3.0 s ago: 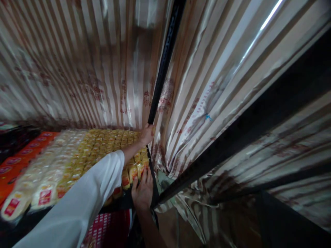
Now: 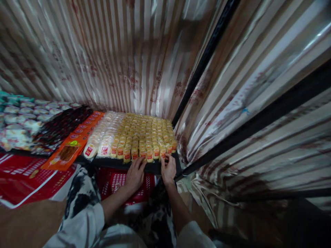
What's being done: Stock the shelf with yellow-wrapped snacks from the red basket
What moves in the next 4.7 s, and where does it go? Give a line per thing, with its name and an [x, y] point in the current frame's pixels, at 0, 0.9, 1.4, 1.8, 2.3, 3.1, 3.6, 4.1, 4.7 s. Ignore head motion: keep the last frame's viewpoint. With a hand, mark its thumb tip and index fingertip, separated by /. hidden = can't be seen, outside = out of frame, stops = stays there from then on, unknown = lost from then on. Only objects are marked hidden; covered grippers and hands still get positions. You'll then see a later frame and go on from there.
left hand: [140, 170]/[148, 162] [116, 164]/[120, 153] [119, 161]/[121, 152] [119, 160]/[121, 151] [119, 161]/[123, 153] [125, 166]/[128, 158] [124, 165]/[128, 157] [124, 165]/[128, 156] [124, 167]/[131, 160]
right hand: [163, 157]/[164, 155] [125, 174]/[120, 166] [123, 170]/[120, 160] [122, 169]/[119, 157] [121, 169]/[120, 156] [123, 165]/[125, 154] [131, 167]/[130, 156] [132, 165]/[132, 154] [135, 166]/[132, 156]

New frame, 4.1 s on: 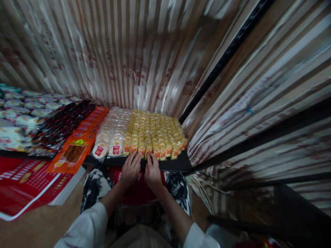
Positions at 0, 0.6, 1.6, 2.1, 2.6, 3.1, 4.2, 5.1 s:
left hand: [139, 165]/[143, 156] [140, 167]/[146, 160] [153, 166]/[158, 158] [154, 164]/[158, 157] [154, 167]/[160, 159] [164, 167]/[169, 160] [175, 168]/[177, 159] [175, 168]/[177, 159]
right hand: [148, 164]/[146, 153] [152, 166]/[148, 155] [162, 164]/[159, 153] [162, 164]/[159, 152] [171, 167]/[169, 154] [175, 164]/[174, 152] [183, 161]/[180, 155] [181, 155]/[180, 149]

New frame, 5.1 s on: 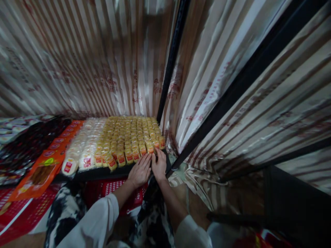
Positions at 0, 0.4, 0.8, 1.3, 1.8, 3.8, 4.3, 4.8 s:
yellow-wrapped snack with red label: [150, 147] [150, 147] [150, 147] [150, 152] [149, 154] [147, 149] stops
left hand: [150, 170]/[152, 159] [150, 171]/[152, 164] [149, 171]/[152, 162] [146, 167]/[149, 156] [149, 155]/[149, 148] unknown
right hand: [154, 155]/[155, 148] [149, 153]/[153, 148] [156, 153]/[159, 149] [153, 158]/[153, 153] [154, 159]/[153, 156] [161, 159]/[161, 151] [145, 163]/[143, 155] [135, 161]/[140, 152]

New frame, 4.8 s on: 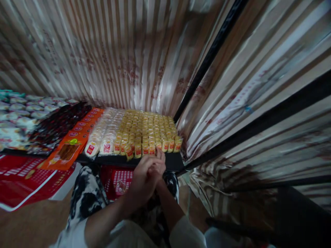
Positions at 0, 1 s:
yellow-wrapped snack with red label: [158, 145] [162, 152]
left hand: [157, 169]/[163, 169] [164, 153]/[164, 151]
right hand: [152, 156]/[157, 148] [164, 160]/[170, 153]

